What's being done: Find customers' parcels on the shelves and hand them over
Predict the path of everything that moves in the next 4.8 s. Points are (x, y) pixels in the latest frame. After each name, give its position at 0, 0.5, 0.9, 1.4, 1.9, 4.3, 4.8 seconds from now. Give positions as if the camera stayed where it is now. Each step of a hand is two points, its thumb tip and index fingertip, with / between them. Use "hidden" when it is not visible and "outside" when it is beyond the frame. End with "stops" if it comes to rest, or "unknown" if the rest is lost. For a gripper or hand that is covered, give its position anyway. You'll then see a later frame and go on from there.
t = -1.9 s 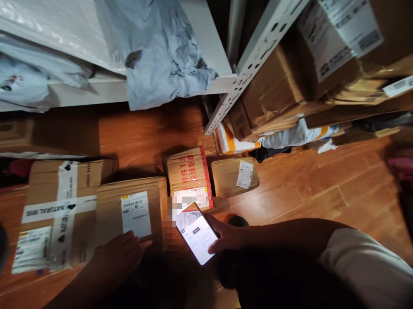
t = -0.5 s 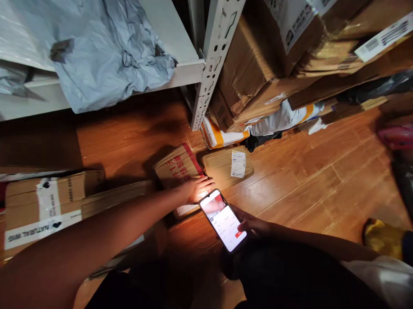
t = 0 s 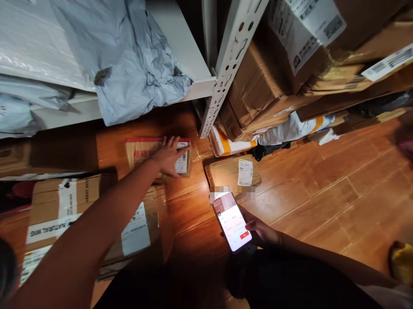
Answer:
smartphone: (232, 221) (225, 198) (234, 194) (229, 198) (220, 185) (221, 190) (211, 219)
cardboard box with red tape and red print: (159, 158) (178, 161) (191, 166) (195, 169) (194, 169) stops
left hand: (181, 179)/(192, 147) (206, 177)/(207, 145) (223, 175)/(220, 151) (195, 194)/(195, 163) (196, 197)/(192, 164) unknown
right hand: (246, 229)/(228, 209) (239, 207)/(224, 190) (250, 201)/(235, 183) (240, 199)/(229, 189) (233, 180)/(221, 177) (231, 210)/(222, 182) (224, 241)/(209, 211)

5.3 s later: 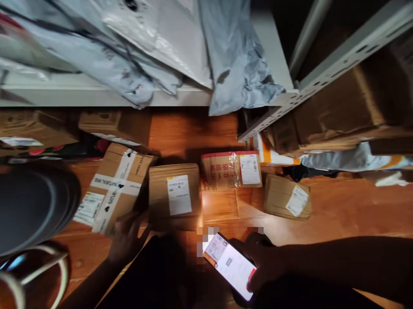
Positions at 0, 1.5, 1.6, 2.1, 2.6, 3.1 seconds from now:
smartphone: (230, 265) (152, 246) (152, 246) (155, 244) (157, 244) (159, 239)
left hand: (148, 225)/(147, 212) (137, 220)/(133, 210) (137, 220)/(133, 210) (139, 219)/(135, 210) stops
right hand: (253, 302)/(221, 254) (156, 256)/(157, 229) (156, 255)/(158, 228) (159, 253)/(160, 227) (160, 253)/(162, 227) (163, 269)/(162, 225)

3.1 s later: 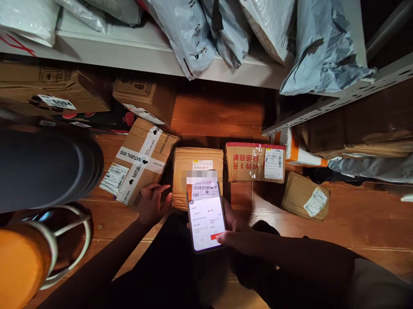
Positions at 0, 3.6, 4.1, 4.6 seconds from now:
smartphone: (206, 215) (75, 244) (91, 233) (108, 224)
right hand: (215, 242)/(205, 202) (81, 245)/(87, 226) (94, 252)/(94, 223) (108, 235)/(111, 216)

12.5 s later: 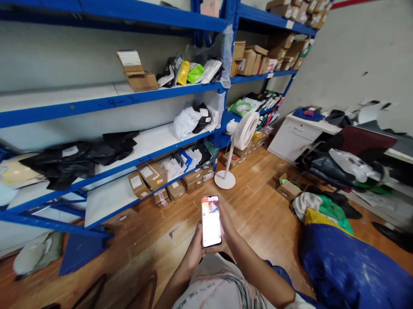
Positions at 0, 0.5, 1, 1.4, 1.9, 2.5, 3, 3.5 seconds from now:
smartphone: (211, 221) (220, 234) outside hidden hidden hidden hidden hidden
left hand: (200, 224)/(208, 219) (214, 242)/(214, 229) outside unknown
right hand: (213, 202)/(210, 207) (215, 212)/(216, 223) outside unknown

